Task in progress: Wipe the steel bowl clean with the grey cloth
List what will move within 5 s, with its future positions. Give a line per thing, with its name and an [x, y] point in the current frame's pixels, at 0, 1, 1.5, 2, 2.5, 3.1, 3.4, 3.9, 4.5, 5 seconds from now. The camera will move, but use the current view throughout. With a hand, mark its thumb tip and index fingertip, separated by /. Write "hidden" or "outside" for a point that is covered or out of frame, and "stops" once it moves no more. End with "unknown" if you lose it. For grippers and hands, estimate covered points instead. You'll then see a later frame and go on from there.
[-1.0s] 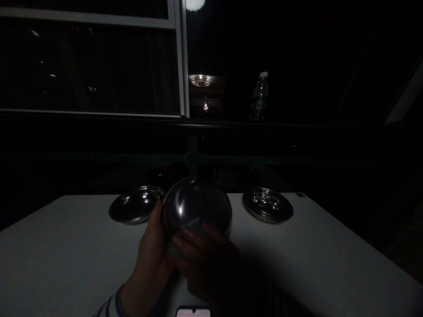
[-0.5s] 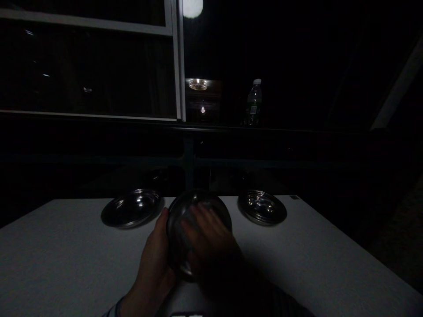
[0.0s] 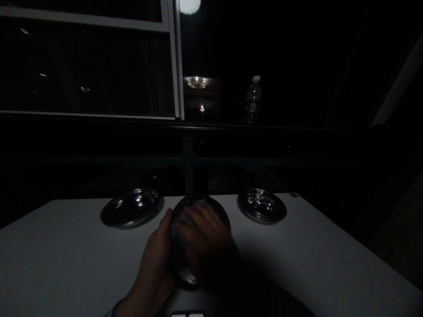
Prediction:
steel bowl: [197, 238] [198, 235] [209, 244] [207, 241] [202, 246] stops
grey cloth: [188, 220] [250, 225] [256, 223] [255, 234] [254, 243] [246, 233] [235, 231] [233, 227] [217, 219] [230, 230]
left hand: [176, 212]/[184, 217] [193, 218]/[191, 244] [218, 251]/[216, 267] [216, 275]/[220, 265] [241, 231]/[235, 221] [229, 206]/[234, 218] [226, 209]/[226, 218] [217, 202]/[219, 210] [209, 196]/[209, 207] [235, 222]/[227, 203]
right hand: [187, 248]/[175, 225] [251, 234]/[245, 217] [257, 230]/[253, 212] [263, 222]/[257, 213] [259, 226]/[248, 217] [245, 212]/[238, 203] [235, 211]/[233, 203] [246, 208]/[239, 200] [225, 254]/[222, 239] [236, 218]/[233, 219]

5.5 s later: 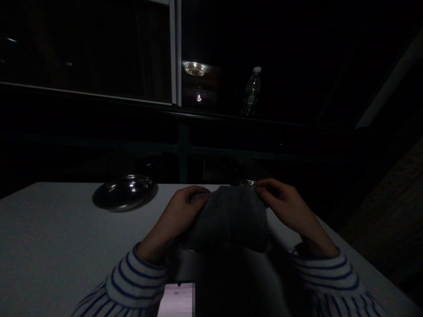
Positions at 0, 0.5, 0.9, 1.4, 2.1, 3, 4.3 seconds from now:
grey cloth: [229, 218] [249, 208] [258, 222] [246, 219] [230, 218] [229, 222] [222, 222]
left hand: [210, 195]/[212, 196] [217, 220]/[225, 214] [226, 224]/[227, 211] [225, 202]/[227, 203] [213, 196]/[200, 188] [220, 198]/[221, 195] [210, 184]/[206, 182]
right hand: [257, 188]/[251, 188] [271, 180]/[263, 175] [274, 180]/[266, 174] [256, 181]/[250, 173] [250, 194]/[248, 175] [245, 204]/[243, 181] [231, 201]/[228, 203]

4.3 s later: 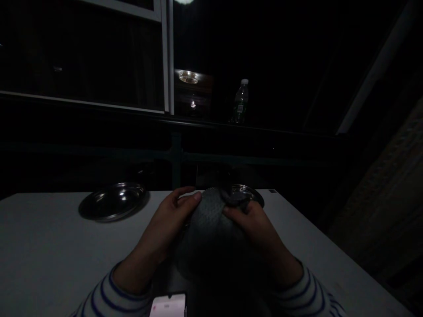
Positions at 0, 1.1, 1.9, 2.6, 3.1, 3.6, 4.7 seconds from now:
grey cloth: [213, 229] [213, 215] [215, 206] [229, 220] [205, 224] [205, 228] [226, 199]
left hand: [200, 191]/[198, 189] [189, 190]/[189, 196] [178, 192]/[178, 191] [205, 223]/[207, 206] [202, 200]/[207, 207] unknown
right hand: [221, 207]/[219, 209] [248, 192]/[245, 181] [253, 194]/[247, 183] [254, 182]/[250, 179] [231, 219]/[225, 212] [225, 211]/[221, 195] [234, 192]/[227, 188]

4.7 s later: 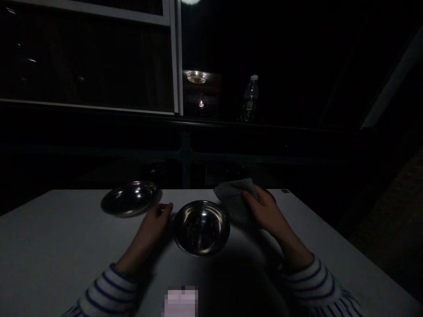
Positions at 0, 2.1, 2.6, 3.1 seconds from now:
steel bowl: [202, 228] [176, 229] stops
grey cloth: [235, 198] [174, 231] [172, 230] [169, 235]
left hand: [176, 203]/[174, 211] [164, 220]/[177, 227] unknown
right hand: [243, 191]/[236, 187] [170, 232]/[169, 227] [169, 232]/[168, 229] [168, 237]/[165, 237]

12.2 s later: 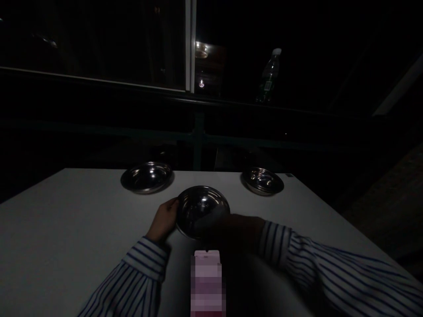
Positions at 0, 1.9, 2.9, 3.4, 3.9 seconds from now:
grey cloth: hidden [197, 218] [204, 188] [208, 189] [224, 198]

